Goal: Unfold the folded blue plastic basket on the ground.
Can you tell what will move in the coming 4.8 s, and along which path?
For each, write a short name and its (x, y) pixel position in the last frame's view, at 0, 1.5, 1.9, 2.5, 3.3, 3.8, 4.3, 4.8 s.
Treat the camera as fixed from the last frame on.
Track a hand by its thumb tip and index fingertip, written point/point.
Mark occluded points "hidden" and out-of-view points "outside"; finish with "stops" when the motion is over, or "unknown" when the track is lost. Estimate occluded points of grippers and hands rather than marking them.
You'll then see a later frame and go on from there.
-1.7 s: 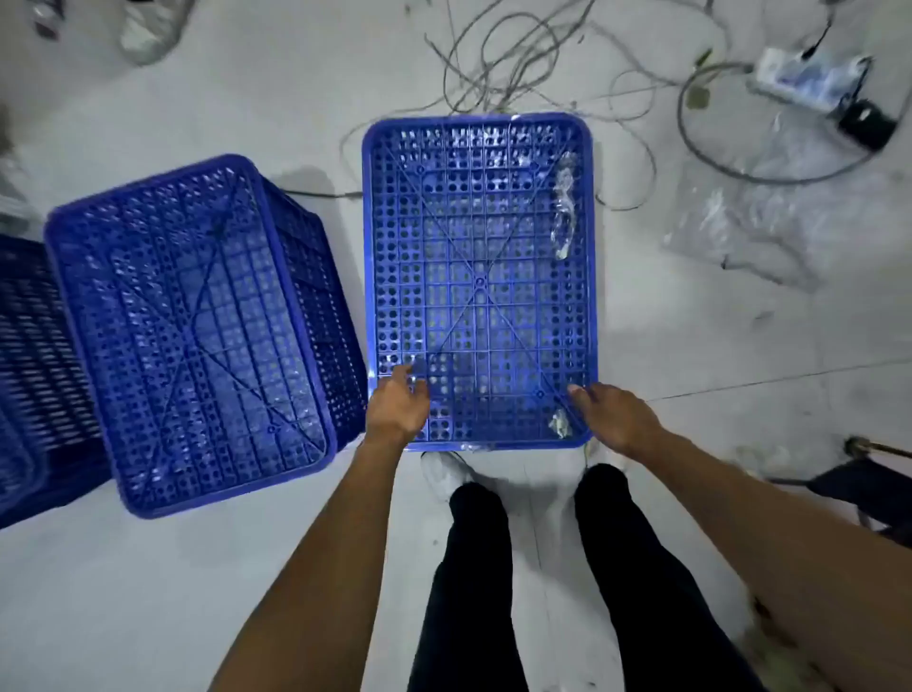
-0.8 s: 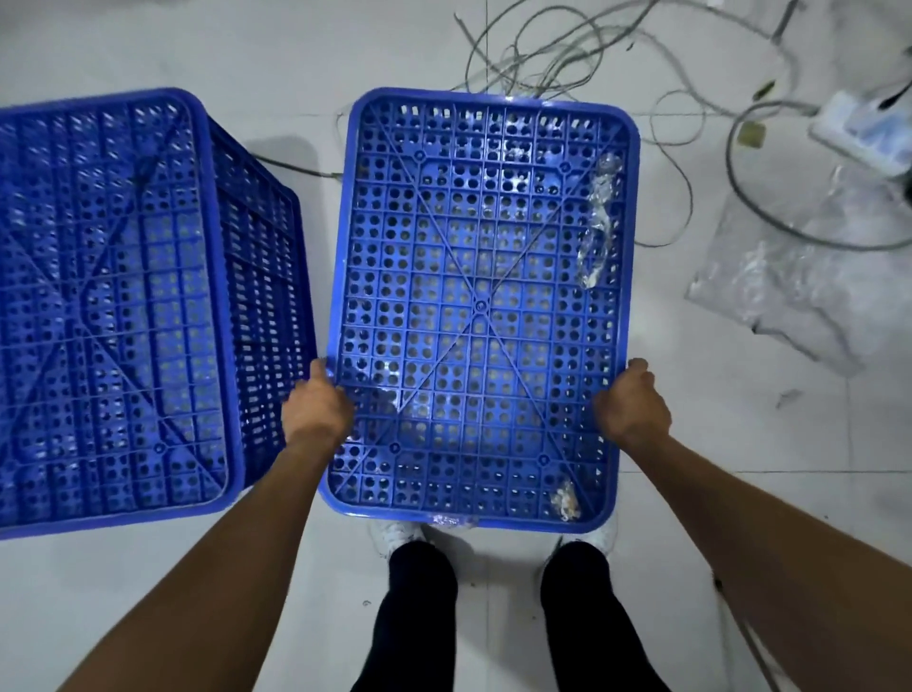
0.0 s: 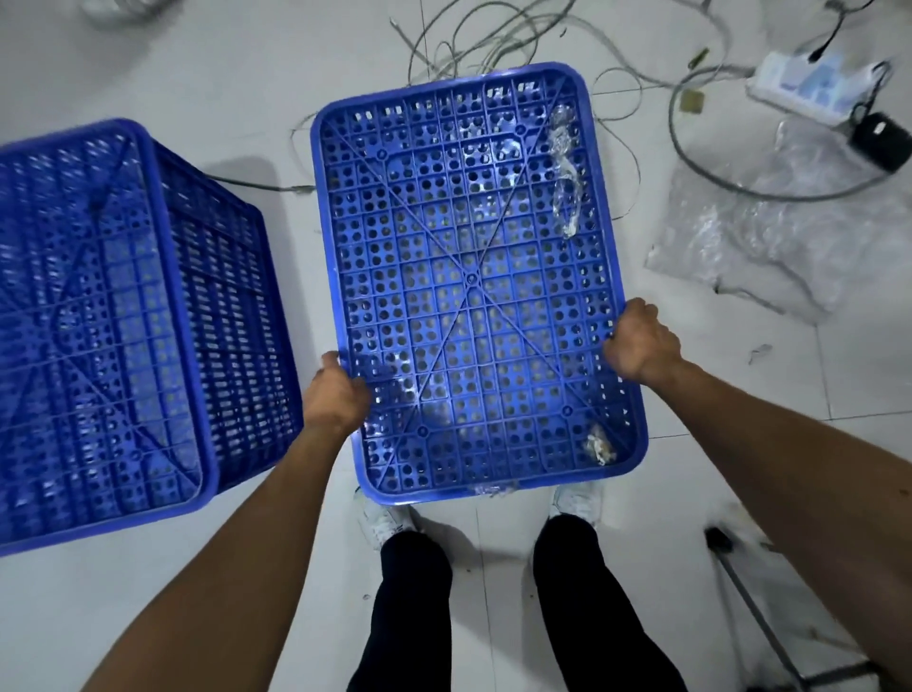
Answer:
blue perforated plastic basket: (475, 282) (399, 310) (392, 321) (520, 317) (533, 294) (439, 313) (393, 333) (415, 337)
left hand: (355, 380)/(339, 355) (322, 319)/(288, 323) (267, 344)/(246, 344) (391, 317)/(375, 317) (416, 334)/(390, 296) (405, 332)/(393, 310) (325, 355)/(286, 364) (318, 379)/(291, 378)
right hand: (609, 340)/(631, 318) (480, 308)/(497, 287) (519, 287)/(533, 312) (665, 276)/(655, 319) (670, 276)/(674, 310) (466, 324)/(500, 344) (317, 406)/(313, 394) (479, 346)/(469, 334)

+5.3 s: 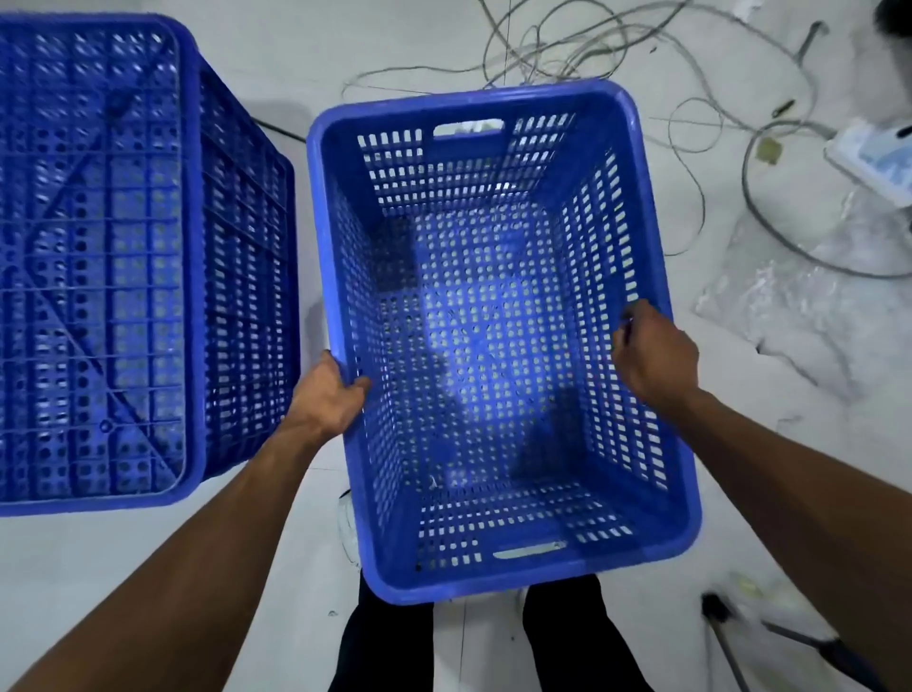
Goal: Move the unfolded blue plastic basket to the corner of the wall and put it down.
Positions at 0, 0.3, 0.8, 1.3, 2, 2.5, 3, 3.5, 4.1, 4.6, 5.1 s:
blue perforated plastic basket: (496, 340) (499, 336) (501, 338) (526, 364) outside hidden hidden hidden hidden hidden outside
left hand: (365, 378)/(344, 368) (361, 359)/(333, 359) (359, 349)/(334, 359) (346, 346)/(311, 341) unknown
right hand: (624, 328)/(628, 323) (652, 311)/(666, 287) (651, 307)/(662, 296) (688, 305)/(686, 312) outside unknown

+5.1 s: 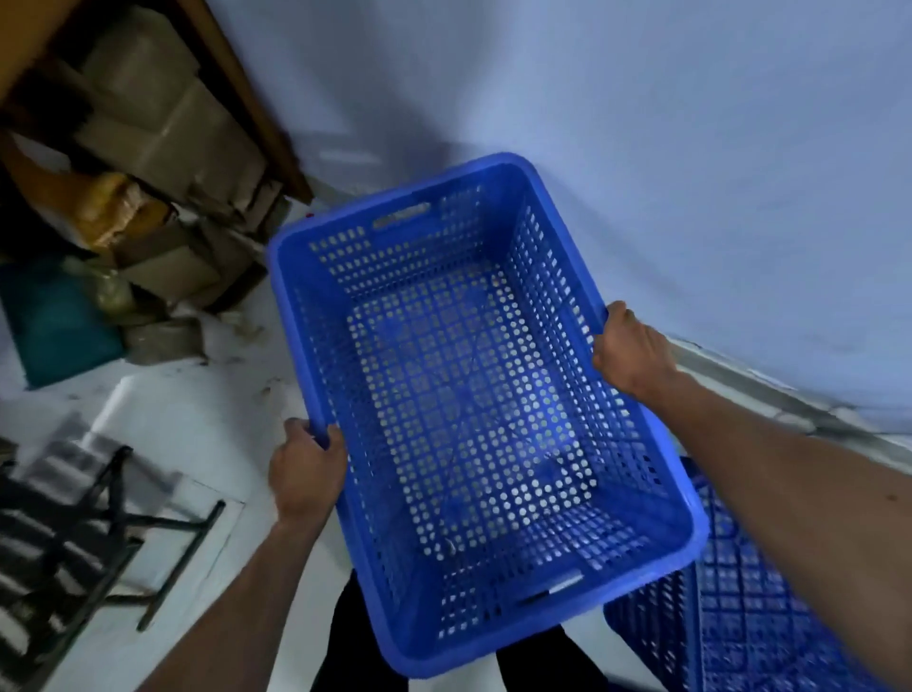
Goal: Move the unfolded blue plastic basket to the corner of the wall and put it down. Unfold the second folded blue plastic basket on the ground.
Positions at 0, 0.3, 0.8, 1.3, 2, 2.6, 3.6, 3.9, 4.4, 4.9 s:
blue perforated plastic basket: (473, 411) (473, 401) (481, 378) (475, 371) (485, 371) (498, 369) (532, 344) (501, 308) stops
left hand: (331, 425)/(310, 434) (367, 449)/(356, 467) (429, 454)/(415, 466) (427, 454)/(422, 468) (404, 452)/(407, 432) (405, 443)/(407, 432) (457, 440)/(469, 415) (547, 494)/(568, 446) outside outside
right hand: (606, 344)/(615, 328) (579, 326)/(581, 308) (568, 300)/(572, 276) (552, 314)/(562, 280) (502, 515)/(497, 484) (533, 509)/(527, 482) (597, 498)/(588, 469) (771, 586)/(745, 554) outside outside

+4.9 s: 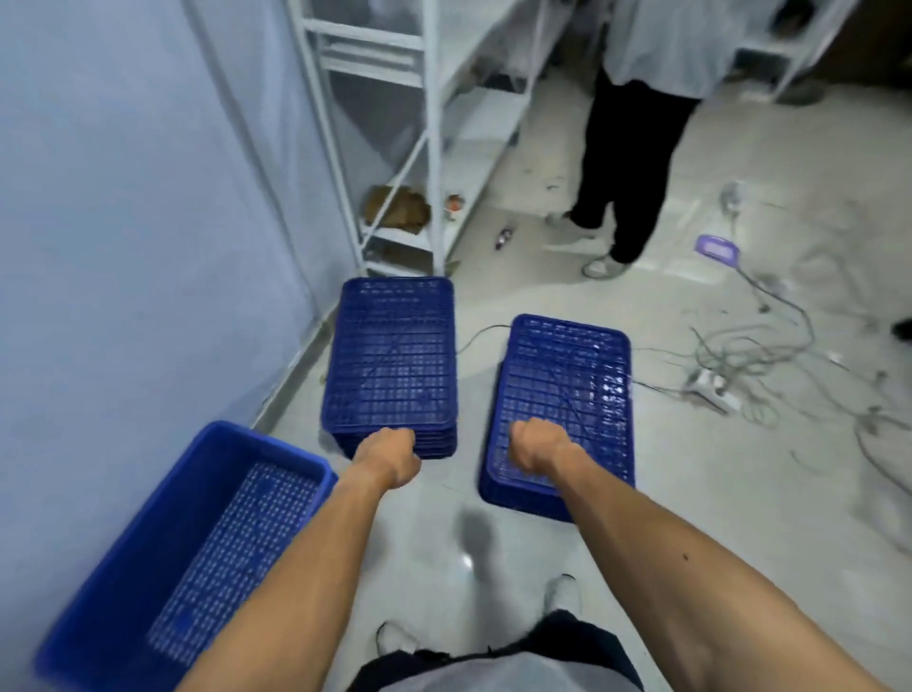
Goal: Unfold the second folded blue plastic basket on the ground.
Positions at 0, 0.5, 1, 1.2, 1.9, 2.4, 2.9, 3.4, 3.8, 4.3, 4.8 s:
dark blue perforated plastic basket: (563, 411) (563, 411) (563, 411) (563, 411) (564, 400) (581, 408) (609, 415) (618, 417) (611, 406) (597, 392) (566, 397)
left hand: (407, 456)/(405, 458) (583, 440)/(574, 442) (547, 404)/(539, 410) (522, 401)/(515, 402) (512, 416)/(500, 395) (520, 414)/(511, 401) (545, 423)/(546, 397) (610, 431)/(608, 426) (643, 412)/(640, 413) (604, 394)/(592, 399) (531, 380)/(520, 385)
right hand: (517, 446)/(519, 441) (694, 466)/(693, 461) (670, 450)/(669, 444) (645, 442)/(649, 443) (623, 444)/(629, 443) (641, 452)/(651, 450) (669, 465)/(677, 462) (684, 460)/(689, 459) (662, 438)/(669, 437) (594, 415)/(600, 406) (614, 426)/(627, 439)

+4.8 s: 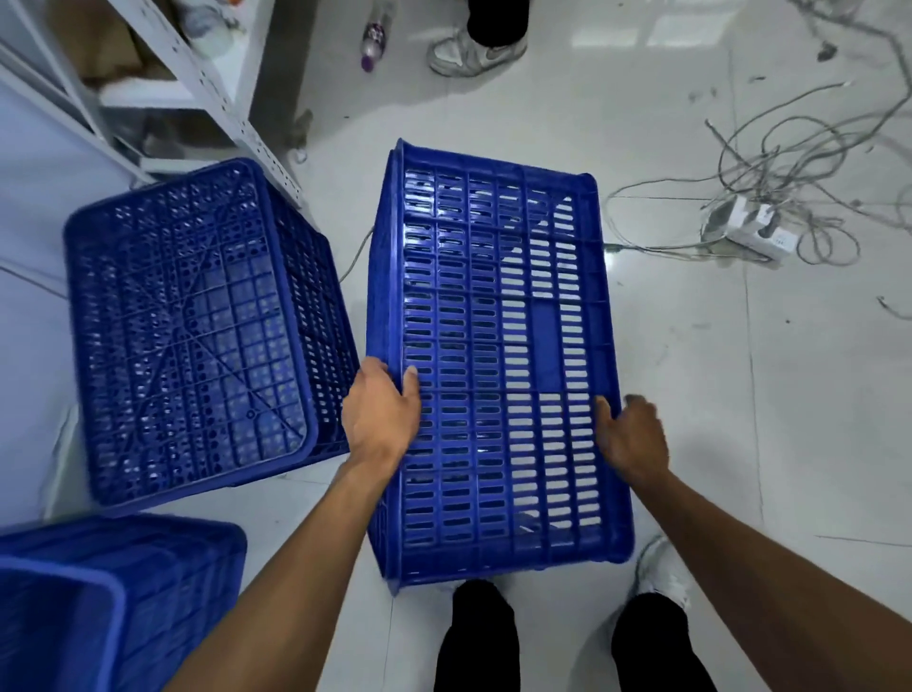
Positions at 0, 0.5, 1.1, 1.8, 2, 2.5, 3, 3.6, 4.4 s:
dark blue perforated plastic basket: (496, 364) (515, 378) (691, 380) (718, 363) (699, 359) (634, 365) (558, 378) (556, 378) (566, 380)
left hand: (408, 364)/(388, 379) (403, 370)/(390, 384) (569, 367)/(555, 383) (601, 381)/(576, 374) (614, 375)/(584, 349) (639, 372)/(611, 377) (469, 387)/(447, 391) (464, 421)/(444, 437) (453, 397)/(445, 398)
right hand: (600, 397)/(628, 407) (621, 377)/(634, 408) (804, 398)/(814, 429) (831, 407)/(837, 426) (792, 402)/(807, 423) (600, 428)/(624, 432) (589, 429)/(605, 428) (673, 419)/(685, 407) (685, 331)/(692, 330)

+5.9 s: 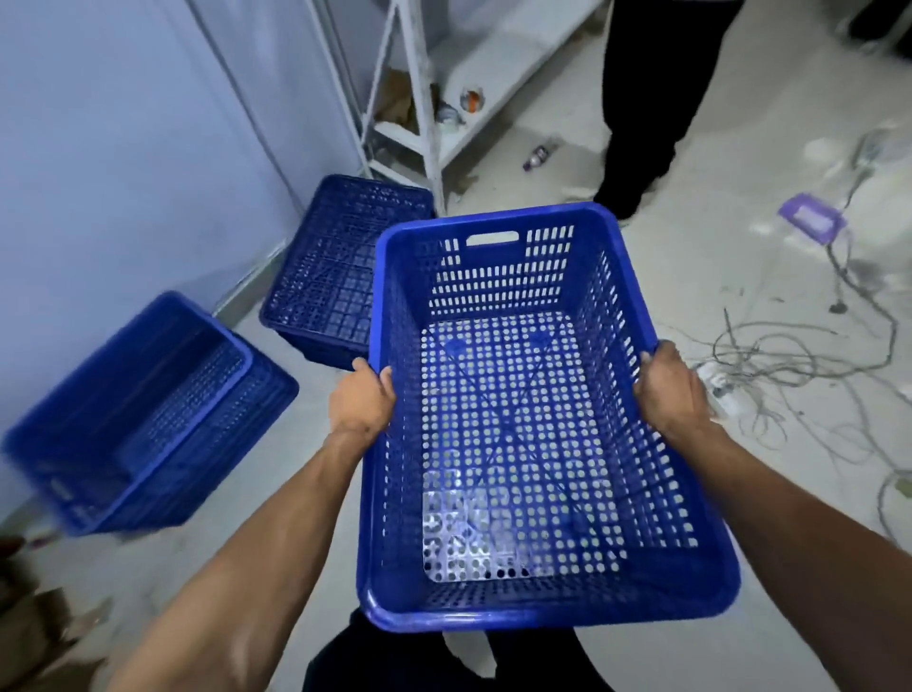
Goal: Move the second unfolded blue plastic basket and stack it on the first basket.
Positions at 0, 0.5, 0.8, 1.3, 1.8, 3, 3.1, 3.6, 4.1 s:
dark blue perforated plastic basket: (524, 421) (300, 467) (137, 497) (28, 465) (47, 401) (23, 407) (25, 408) (1, 404) (11, 406)
left hand: (385, 366)/(366, 378) (104, 449)/(92, 471) outside outside outside (39, 469)/(65, 468) (38, 472)/(67, 470) (26, 463)/(57, 468) (47, 473)/(36, 480)
right hand: (650, 354)/(658, 362) (414, 326)/(429, 329) (220, 330)/(244, 322) (73, 315)/(94, 307) (39, 291)/(50, 283) outside outside (20, 415)/(25, 404) (122, 407)/(115, 409)

